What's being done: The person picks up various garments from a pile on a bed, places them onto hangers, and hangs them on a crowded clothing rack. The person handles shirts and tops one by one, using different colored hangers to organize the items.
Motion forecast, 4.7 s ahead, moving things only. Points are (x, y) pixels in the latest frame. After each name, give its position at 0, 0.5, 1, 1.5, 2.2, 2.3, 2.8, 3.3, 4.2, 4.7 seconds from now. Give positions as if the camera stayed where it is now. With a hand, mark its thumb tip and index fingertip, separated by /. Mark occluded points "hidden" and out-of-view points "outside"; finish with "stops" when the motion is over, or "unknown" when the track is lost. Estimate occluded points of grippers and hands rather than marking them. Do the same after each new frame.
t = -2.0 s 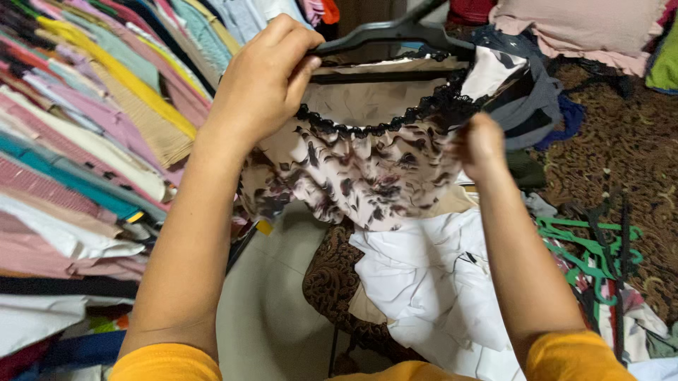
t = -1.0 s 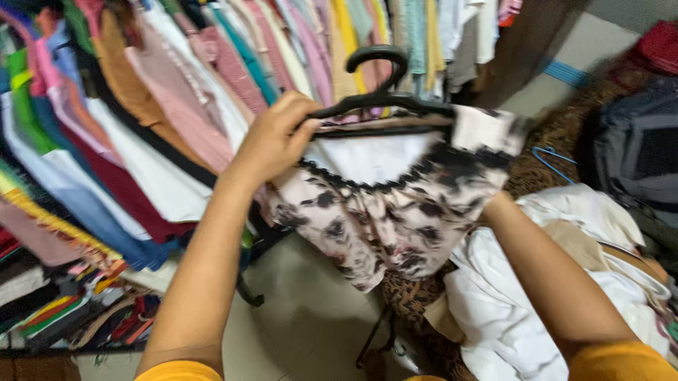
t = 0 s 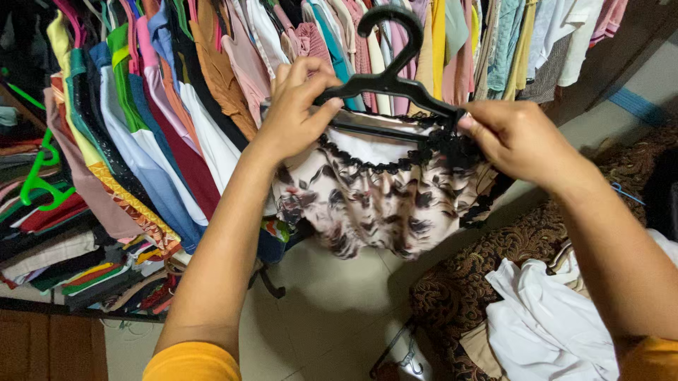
floral top with black lace trim: (376, 201) (422, 207) (413, 218) (332, 169) (304, 139) (309, 142) (317, 158) (305, 156) (288, 205) (288, 205)
black plastic hanger: (387, 85) (410, 91) (351, 105) (287, 52) (271, 20) hidden hidden hidden hidden hidden
bunch of colorful tops on hangers: (148, 138) (148, 138) (147, 122) (154, 129) (184, 126) stops
left hand: (338, 106)/(334, 90) (314, 93)/(318, 84) (192, 61)/(193, 69) (210, 84)/(205, 71) (306, 116)/(274, 100) (309, 134)/(293, 130) (335, 202)/(328, 195) (320, 215)/(314, 207) (371, 228)/(366, 231) (441, 219)/(446, 230)
right hand: (461, 126)/(460, 113) (536, 164)/(503, 125) (463, 132)/(422, 108) (328, 80)/(313, 56) (272, 48)/(273, 30) (287, 57)/(285, 56) (313, 204)/(311, 207) (330, 213)/(327, 205) (409, 223)/(410, 222) (543, 274)/(520, 260)

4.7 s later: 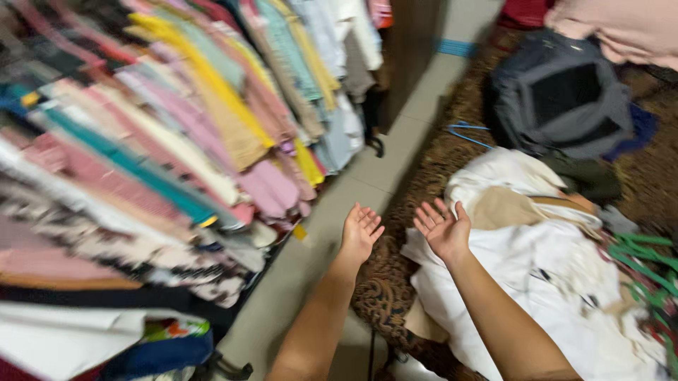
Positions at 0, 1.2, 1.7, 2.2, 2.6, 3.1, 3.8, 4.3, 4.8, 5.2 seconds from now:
white polo shirt with tan collar: (519, 180) (519, 180) (519, 180) (519, 180) (584, 183) (603, 184) outside outside (675, 213) (647, 231)
plain white shirt: (519, 296) (550, 279) (656, 274) (593, 273) (570, 253) (610, 306) stops
left hand: (356, 205)/(367, 211) (451, 274)/(448, 265) (502, 231)/(504, 228) (488, 243)/(478, 230) (497, 251)/(488, 242) (515, 224)/(503, 205) (588, 144)/(578, 148) outside (555, 190)/(582, 197) (510, 227)/(508, 221)
right hand: (458, 203)/(436, 201) (530, 262)/(525, 258) (522, 252)/(531, 223) (516, 261)/(513, 254) (540, 222)/(549, 199) (557, 234)/(548, 225) outside outside (559, 237)/(557, 210) (572, 239)/(537, 230)

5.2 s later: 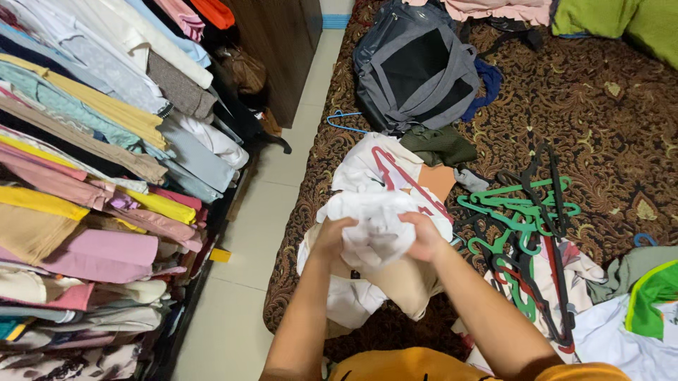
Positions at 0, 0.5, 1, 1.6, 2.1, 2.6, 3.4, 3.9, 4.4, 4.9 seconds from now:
white polo shirt with tan collar: (373, 228) (376, 207) (342, 219) (366, 223) (384, 258) (358, 157) (362, 171) (392, 178) (367, 142) (354, 163)
left hand: (354, 216)/(361, 207) (366, 201)/(364, 189) (326, 209)/(334, 201) (358, 197)/(371, 189) (311, 158)/(335, 153) (293, 126)/(320, 120) (362, 134)/(389, 132) (376, 144)/(410, 143) (254, 101)/(299, 85) (355, 100)/(362, 97)
right hand: (401, 215)/(379, 212) (389, 210)/(387, 192) (350, 201)/(342, 195) (388, 195)/(373, 193) (416, 212)/(400, 212) (418, 91)/(413, 89) (347, 148)/(333, 153) (361, 165)/(346, 166) (425, 101)/(403, 97) (415, 138)/(419, 85)

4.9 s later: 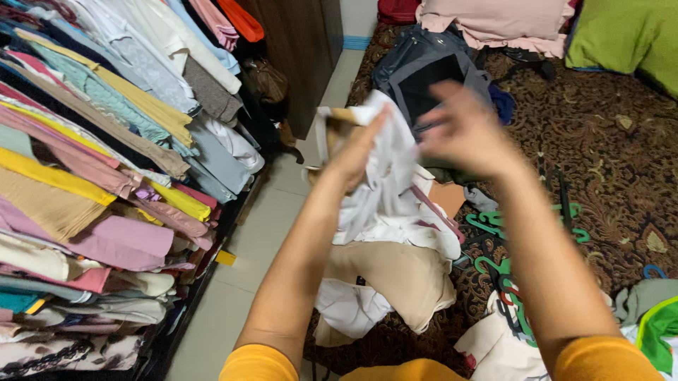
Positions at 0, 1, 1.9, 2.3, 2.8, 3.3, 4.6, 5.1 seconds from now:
white polo shirt with tan collar: (376, 169) (389, 179) (411, 210) (402, 204) (356, 248) (409, 201) (384, 234) (387, 221)
left hand: (384, 110)/(389, 108) (399, 196)/(410, 197) (298, 198)/(314, 190) (312, 185)/(308, 193) (385, 213)/(397, 213) (342, 216)/(354, 214) (347, 179)/(355, 180) (332, 201)/(330, 183)
right hand: (436, 150)/(444, 101) (400, 125)/(377, 132) (499, 128)/(475, 125) (444, 147)/(421, 150) (356, 216)/(340, 229) (447, 132)/(418, 132) (418, 208)/(411, 207) (439, 192)/(426, 191)

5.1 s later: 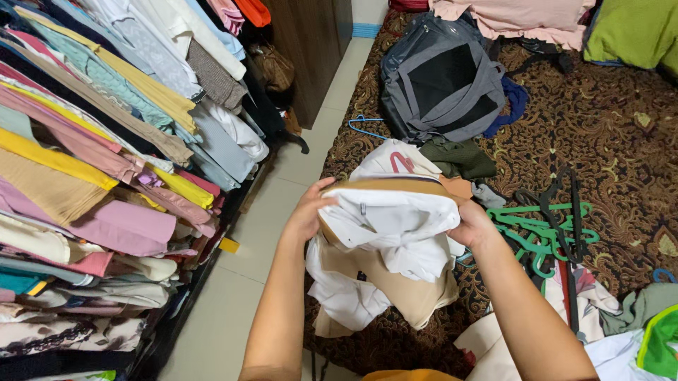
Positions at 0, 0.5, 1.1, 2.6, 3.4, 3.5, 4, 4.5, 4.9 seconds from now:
white polo shirt with tan collar: (392, 220) (383, 236) (381, 210) (387, 203) (384, 201) (378, 197) (385, 188) (283, 207) (137, 255)
dusty pink plastic hanger: (403, 164) (417, 187) (425, 200) (503, 206) (399, 82) (376, 96) (354, 144) (232, 104) (40, 164)
left hand: (336, 199)/(335, 180) (342, 196)/(343, 194) (356, 164)/(347, 171) (366, 133)/(361, 142) (352, 114)/(357, 121) (337, 103)/(348, 100) (291, 135)/(276, 114) (200, 132)/(189, 133) outside
right hand: (446, 193)/(433, 191) (436, 206)/(432, 204) (407, 220)/(413, 211) (492, 150)/(511, 156) (480, 83)/(439, 69) (449, 101)/(414, 86) (352, 152)/(348, 133) (330, 92)/(321, 60) (215, 82)/(199, 62)

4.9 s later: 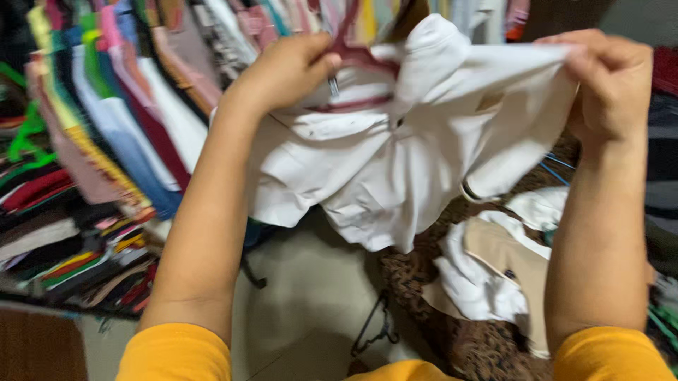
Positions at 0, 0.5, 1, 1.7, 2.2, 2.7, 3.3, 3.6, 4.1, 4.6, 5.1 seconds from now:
white polo shirt with tan collar: (392, 148) (286, 167) (286, 177) (322, 156) (331, 156) (363, 197) (360, 222) (304, 216) (201, 141) (185, 126) (161, 129)
dusty pink plastic hanger: (355, 61) (229, 68) (247, 57) (315, 35) (319, 18) (331, 115) (314, 160) (229, 146) outside outside outside
bunch of colorful tops on hangers: (117, 116) (117, 116) (117, 116) (117, 116) (117, 116) (146, 106) (189, 59) (173, 37) (49, 8) stops
left hand: (340, 59)/(325, 56) (222, 71)/(216, 66) (186, 100)/(166, 86) (185, 83)/(189, 76) (170, 106)/(175, 88) (121, 100)/(87, 82) (214, 49)/(187, 41) (191, 49)/(168, 45) (103, 99)/(128, 101) (180, 129)/(187, 131) (115, 31)/(91, 10)
right hand: (556, 63)/(555, 45) (384, 71)/(387, 61) (329, 76)/(319, 57) (392, 56)/(380, 39) (394, 56)/(389, 26) (416, 139)/(393, 122) (394, 180)/(372, 164) (327, 192)/(286, 180) (129, 2)/(126, 16) (148, 39)/(146, 32) (140, 59)/(129, 44)

